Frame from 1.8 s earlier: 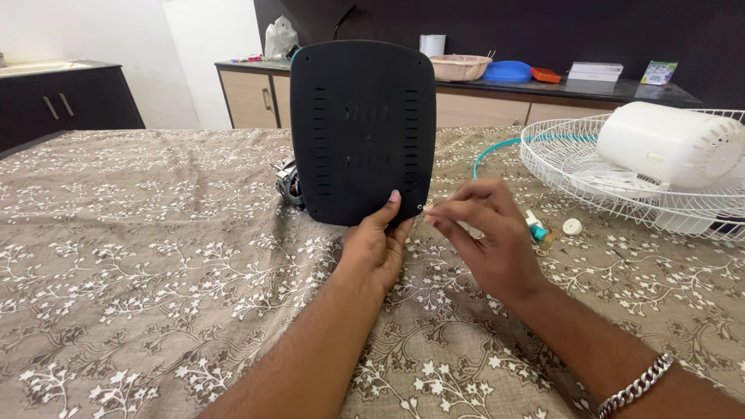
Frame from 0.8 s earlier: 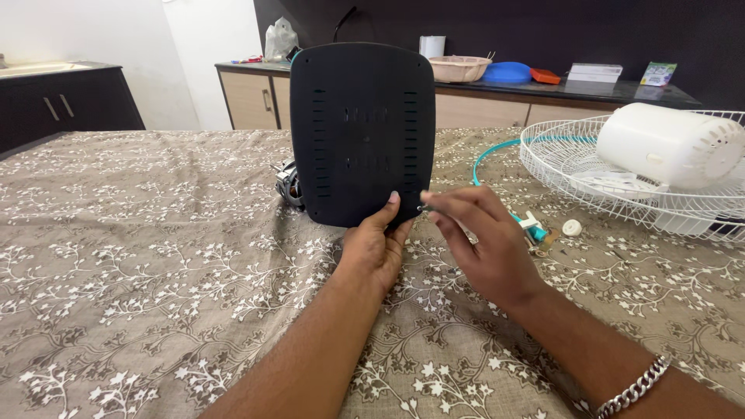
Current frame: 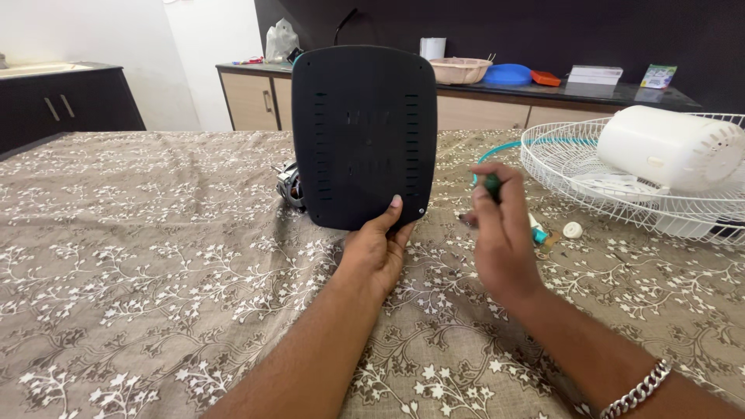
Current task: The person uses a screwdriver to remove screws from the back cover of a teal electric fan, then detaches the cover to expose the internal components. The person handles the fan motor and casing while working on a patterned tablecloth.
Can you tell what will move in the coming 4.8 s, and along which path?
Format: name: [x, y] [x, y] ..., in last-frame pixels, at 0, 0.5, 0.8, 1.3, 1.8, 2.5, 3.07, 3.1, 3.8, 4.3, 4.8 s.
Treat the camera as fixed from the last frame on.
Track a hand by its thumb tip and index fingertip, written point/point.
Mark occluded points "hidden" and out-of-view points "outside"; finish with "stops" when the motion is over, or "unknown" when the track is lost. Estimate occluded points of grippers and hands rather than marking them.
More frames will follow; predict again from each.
black vented cover plate: [365, 139] [413, 121] [418, 118] [418, 117] [433, 116] [416, 127] [425, 133] [425, 133] [427, 134] [415, 128] [435, 149]
teal fan base housing: hidden [338, 122] [338, 116] [338, 116] [352, 104] [344, 124] [356, 127] [356, 127] [358, 129] [380, 34] [376, 134]
green-handled screwdriver: [491, 186] [466, 221] [469, 219] hidden hidden [463, 228] [464, 229] [466, 227] [464, 228] [484, 236] [491, 223]
left hand: [398, 200]/[386, 202] [422, 207]/[402, 189] [427, 207]/[410, 188] [427, 207]/[405, 186] [431, 210]/[416, 186] [426, 211]/[405, 193] [430, 215]/[403, 192] [430, 216]/[401, 192] [431, 215]/[400, 193] [407, 195]/[391, 192] [389, 193]/[388, 194]
right hand: [478, 192]/[471, 177] [444, 212]/[455, 235] [446, 212]/[450, 236] [446, 212]/[440, 230] [451, 214]/[445, 227] [443, 221]/[441, 237] [444, 228]/[455, 238] [446, 225]/[456, 239] [442, 231]/[451, 241] [466, 256]/[458, 244] [473, 227]/[469, 219]

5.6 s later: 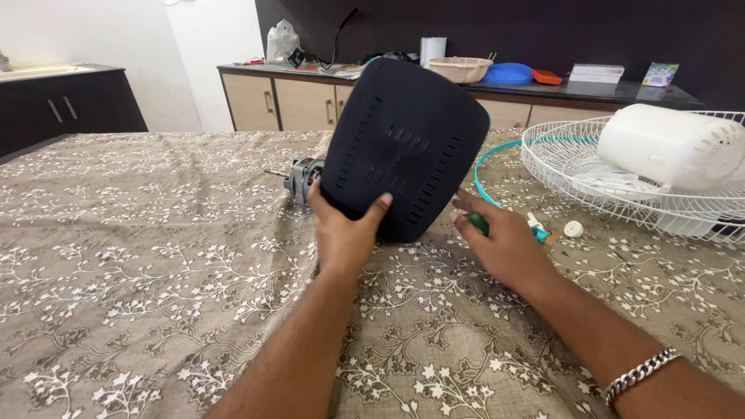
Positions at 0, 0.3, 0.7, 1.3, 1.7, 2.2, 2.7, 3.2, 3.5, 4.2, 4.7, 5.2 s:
black vented cover plate: [404, 150] [393, 157] [398, 160] [398, 168] [391, 170] [351, 289] [358, 302] [357, 301] [371, 309] [376, 308] [373, 309] [355, 318]
teal fan base housing: [372, 61] [416, 76] [467, 93] [396, 151] stops
green-handled screwdriver: [477, 221] [479, 219] [486, 213] [486, 215] [491, 210] [490, 219] [488, 229] stops
small silver screw: hidden hidden hidden hidden hidden hidden hidden hidden hidden hidden [459, 284] [443, 284]
left hand: [386, 200]/[313, 184] [369, 189]/[321, 202] [376, 196]/[332, 215] [387, 192]/[339, 197] [346, 177]/[336, 173] [315, 238]/[323, 226] [336, 242]/[331, 221] [334, 239]/[340, 227] [356, 243]/[361, 232] [357, 243]/[358, 232] [357, 245]/[354, 234] [338, 247]/[338, 241]
right hand: [456, 220]/[460, 196] [449, 218]/[453, 206] [454, 215]/[462, 209] [457, 220]/[464, 217] [479, 215]/[470, 195] [445, 259]/[440, 248] [456, 280]/[435, 263] [478, 281]/[456, 271] [487, 287]/[471, 279] [446, 280]/[439, 268] [489, 264]/[485, 256] [476, 278]/[469, 268]

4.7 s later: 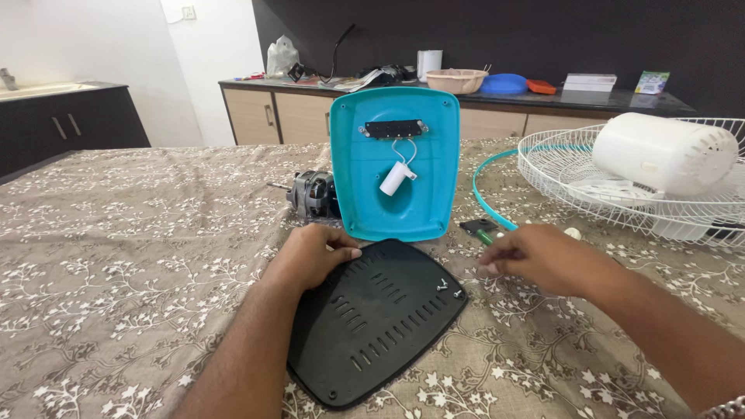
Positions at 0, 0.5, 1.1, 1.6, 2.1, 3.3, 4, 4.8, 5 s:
black vented cover plate: [372, 319] [356, 328] [323, 340] [172, 332] [87, 348] stops
teal fan base housing: [395, 164] [395, 164] [395, 164] [395, 164] [395, 164] [398, 162] [380, 197] [330, 187] [372, 198]
green-handled screwdriver: [484, 237] [484, 237] hidden hidden [487, 237] [502, 220] [483, 226] [468, 233] [488, 216]
small silver screw: [442, 284] [436, 281] [374, 266] hidden hidden hidden hidden hidden hidden
small silver screw: [458, 293] [442, 293] [386, 270] hidden hidden hidden hidden hidden hidden
left hand: [357, 256]/[354, 245] [338, 258]/[338, 252] [273, 288]/[270, 266] [82, 350]/[46, 306] [44, 345]/outside [361, 207]/[358, 209] [421, 241]/[443, 254] [360, 218]/[351, 190] [396, 262]/[409, 231]
right hand: [486, 273]/[482, 265] [474, 287]/[467, 278] [434, 262]/[436, 257] [465, 247]/[471, 241] [494, 254]/[504, 245] [506, 226]/[513, 246] [463, 247]/[482, 249] [461, 247]/[470, 254] [482, 227]/[476, 231]

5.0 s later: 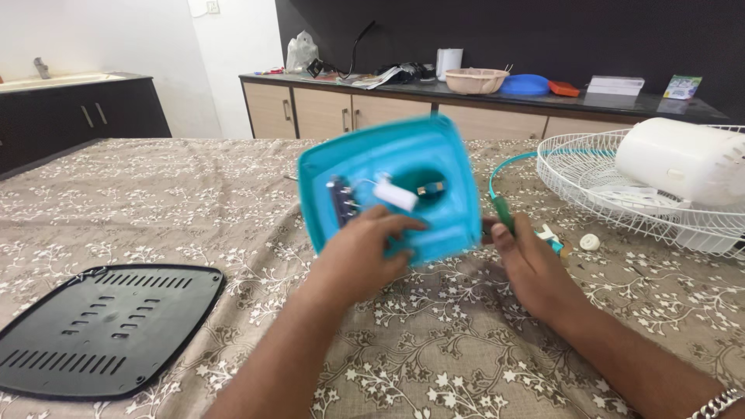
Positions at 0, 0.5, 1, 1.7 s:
teal fan base housing: [390, 192] [425, 214] [398, 212] [399, 209]
green-handled screwdriver: [504, 214] [524, 211] [518, 207] [419, 216]
left hand: [410, 257]/[423, 227] [370, 180]/[311, 146] [355, 189]/[336, 193] [345, 183]/[338, 187]
right hand: [498, 225]/[491, 230] [483, 234]/[515, 230] [508, 213]/[507, 219] [399, 212]/[404, 202]

